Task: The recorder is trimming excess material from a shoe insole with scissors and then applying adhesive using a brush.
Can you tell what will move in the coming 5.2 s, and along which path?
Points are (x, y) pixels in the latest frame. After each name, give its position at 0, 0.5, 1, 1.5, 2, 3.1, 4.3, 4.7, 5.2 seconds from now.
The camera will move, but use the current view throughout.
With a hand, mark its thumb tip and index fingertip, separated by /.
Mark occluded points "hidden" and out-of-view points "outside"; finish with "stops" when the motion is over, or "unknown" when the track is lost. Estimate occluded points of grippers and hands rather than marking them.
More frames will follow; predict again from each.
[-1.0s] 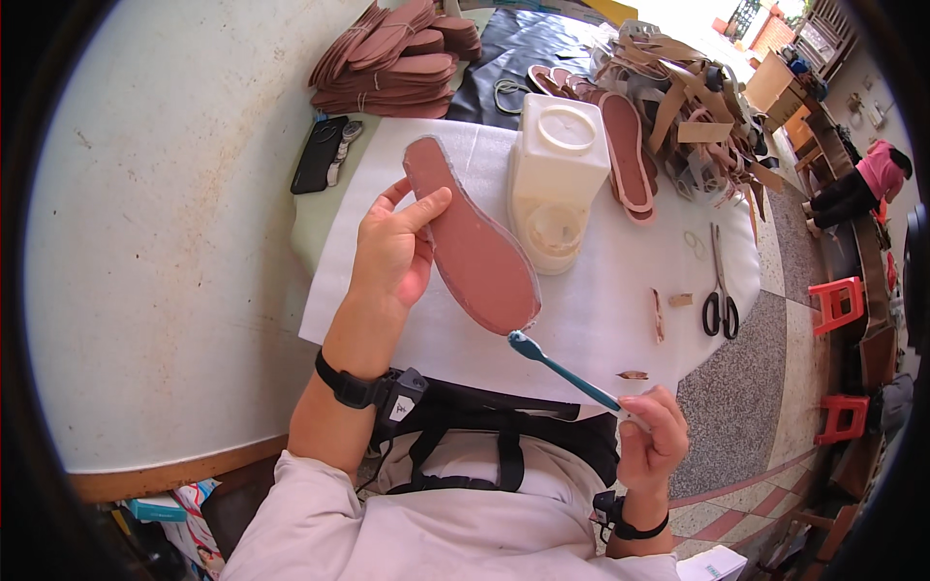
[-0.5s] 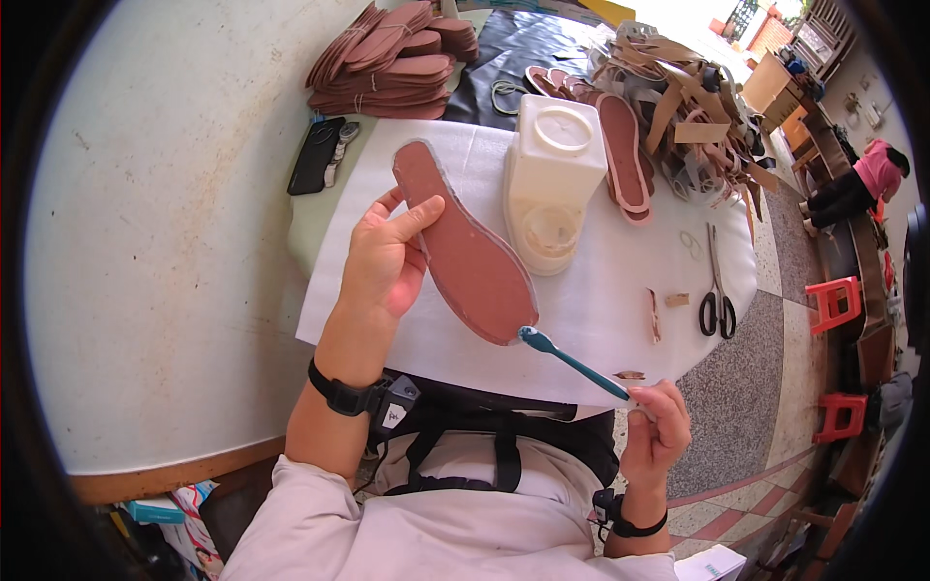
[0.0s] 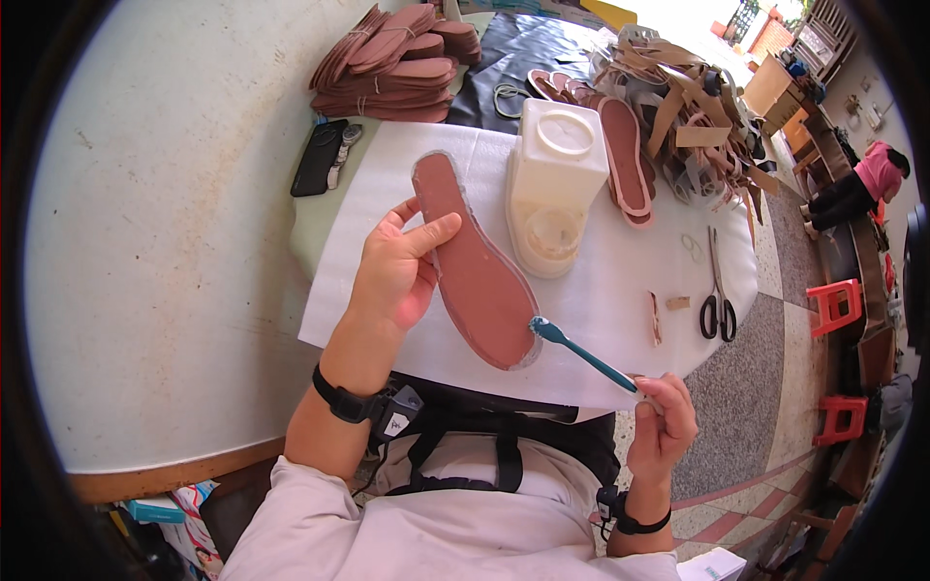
reddish-brown shoe insole: (471, 266) (490, 300) (502, 323) (507, 343) (479, 320) (427, 293) (408, 309) (426, 313) (442, 337)
teal toothbrush: (594, 362) (588, 359) (583, 341) (604, 300) (655, 282) (583, 303) (570, 294) (612, 260) (603, 257)
left hand: (452, 217)/(432, 197) (482, 254)/(466, 220) (499, 282)/(494, 239) (515, 313)/(504, 257) (488, 310)/(475, 243) (378, 311)/(380, 243) (344, 328)/(342, 252) (331, 320)/(337, 315) (366, 340)/(365, 359)
right hand: (638, 400)/(640, 381) (638, 395)/(637, 377) (635, 380)/(635, 364) (649, 354)/(647, 337) (683, 351)/(684, 332) (632, 367)/(633, 345) (625, 352)/(624, 330) (660, 300)/(656, 283) (642, 295)/(646, 280)

